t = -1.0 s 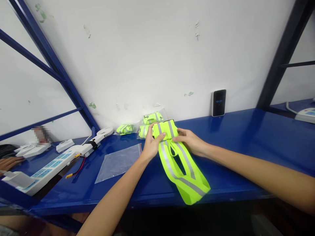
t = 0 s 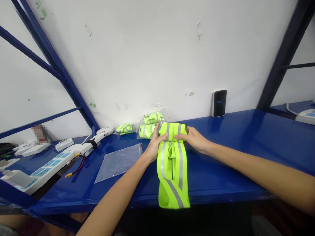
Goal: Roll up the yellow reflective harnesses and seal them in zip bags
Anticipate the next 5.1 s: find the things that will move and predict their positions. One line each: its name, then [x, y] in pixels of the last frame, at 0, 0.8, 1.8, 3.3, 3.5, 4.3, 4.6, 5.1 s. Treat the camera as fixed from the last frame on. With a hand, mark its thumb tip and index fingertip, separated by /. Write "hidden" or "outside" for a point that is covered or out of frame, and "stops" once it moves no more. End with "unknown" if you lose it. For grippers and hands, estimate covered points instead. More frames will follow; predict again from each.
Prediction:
yellow reflective harness: [173, 159] [174, 141] [176, 142] [174, 148] [175, 148] [171, 152] [171, 139] [172, 137]
left hand: [167, 135]/[162, 124] [176, 143]/[169, 133] [176, 143]/[172, 133] [175, 141]/[171, 135] [171, 136]/[170, 135] [166, 132]/[164, 129] [168, 134]/[158, 121] [170, 134]/[166, 123]
right hand: [175, 136]/[172, 133] [179, 128]/[176, 123] [181, 124]/[180, 124] [175, 135]/[171, 127] [176, 135]/[173, 126] [174, 142]/[165, 132] [174, 130]/[171, 122] [178, 126]/[169, 128]

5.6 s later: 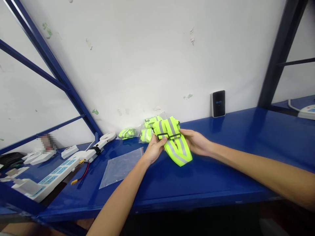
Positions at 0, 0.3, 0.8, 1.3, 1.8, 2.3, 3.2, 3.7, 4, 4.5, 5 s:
yellow reflective harness: [173, 139] [173, 138] [172, 139] [170, 139] [169, 139] [174, 142] [176, 136] [177, 146] [176, 148] [175, 149] [171, 146]
left hand: [168, 138]/[165, 128] [169, 137]/[164, 129] [170, 139]/[166, 136] [169, 139]/[164, 130] [169, 142]/[163, 132] [172, 147]/[169, 137] [175, 149]/[163, 127] [177, 151]/[171, 130] [174, 146]/[173, 138] [171, 144]/[171, 143] [171, 142]/[165, 132]
right hand: [178, 131]/[170, 132] [178, 134]/[170, 132] [177, 142]/[171, 131] [175, 142]/[171, 133] [175, 144]/[171, 134] [179, 149]/[171, 133] [179, 133]/[183, 134] [177, 142]/[179, 142] [175, 144]/[177, 144] [173, 153]/[172, 142] [174, 153]/[164, 141]

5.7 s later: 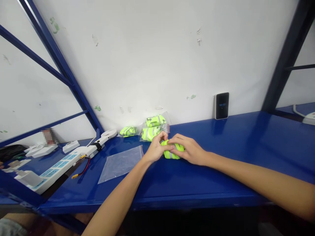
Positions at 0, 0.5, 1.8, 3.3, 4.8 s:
yellow reflective harness: [173, 150] [175, 151] [188, 144] [178, 141] [176, 146]
clear zip bag: [121, 164] [121, 164] [158, 140] [158, 138] [178, 143]
left hand: [175, 145]/[165, 142] [158, 155]/[158, 139] [188, 157]/[193, 133] [178, 150]/[179, 132] [183, 155]/[184, 131]
right hand: [173, 150]/[167, 144] [174, 146]/[173, 145] [182, 135]/[180, 129] [179, 136]/[175, 125] [173, 147]/[173, 142]

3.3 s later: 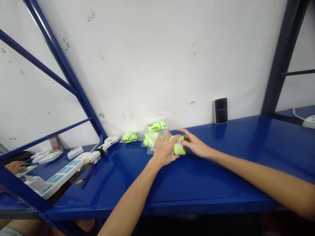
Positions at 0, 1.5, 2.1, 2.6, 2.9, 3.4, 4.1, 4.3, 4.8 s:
yellow reflective harness: [178, 146] [177, 151] [175, 148] [174, 146] [174, 154] [175, 144] [175, 157] [177, 165] [179, 164]
clear zip bag: [158, 143] [177, 148] [178, 146] [179, 144] [179, 149] [175, 140] [175, 153] [176, 161] [178, 161]
left hand: [179, 155]/[179, 137] [183, 160]/[183, 136] [184, 157]/[181, 134] [175, 146]/[174, 130] [174, 145]/[174, 139] [168, 135]/[166, 134] [173, 142]/[171, 143] [174, 145]/[175, 143] [169, 153]/[169, 152]
right hand: [180, 141]/[175, 130] [173, 151]/[174, 147] [177, 146]/[174, 145] [178, 143]/[177, 144] [185, 133]/[177, 136] [179, 136]/[174, 137] [177, 139]/[174, 143] [178, 148]/[175, 148] [183, 150]/[179, 149]

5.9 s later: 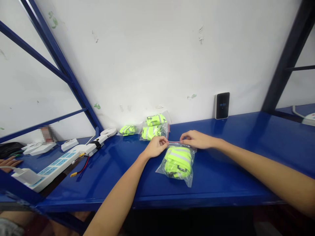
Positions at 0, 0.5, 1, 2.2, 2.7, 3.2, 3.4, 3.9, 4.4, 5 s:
clear zip bag: [177, 162] [180, 164] [181, 166] stops
left hand: [171, 144]/[169, 146] [175, 143]/[174, 144] [175, 144]/[176, 145] [175, 144]/[175, 145] [175, 144]/[175, 145] [172, 143]/[173, 144] [174, 144]/[176, 142] [175, 144]/[176, 145] [173, 142]/[173, 144] [176, 145]/[177, 146]
right hand: [183, 143]/[182, 145] [181, 143]/[178, 143] [180, 144]/[180, 146] [178, 143]/[175, 145] [179, 143]/[177, 143] [181, 143]/[180, 144] stops

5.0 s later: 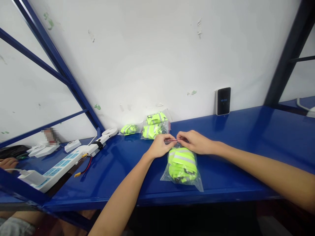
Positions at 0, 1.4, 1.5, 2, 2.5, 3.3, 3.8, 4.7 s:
yellow reflective harness: [182, 165] [182, 165] [182, 165] [181, 164] [180, 167] [180, 168] [181, 163] [187, 144]
clear zip bag: [182, 165] [183, 164] [183, 165] [182, 163] [181, 165] [181, 167] [182, 162] [186, 141]
left hand: [176, 143]/[177, 144] [176, 145]/[174, 146] [176, 145]/[176, 145] [174, 144]/[173, 145] [174, 143]/[174, 147] [175, 144]/[174, 147] [174, 140]/[170, 144] [166, 132]/[167, 129]
right hand: [179, 141]/[179, 143] [180, 144]/[181, 146] [179, 144]/[181, 147] [181, 141]/[181, 143] [180, 140]/[180, 141] [177, 143]/[180, 146] [179, 135]/[185, 140] [190, 120]/[191, 125]

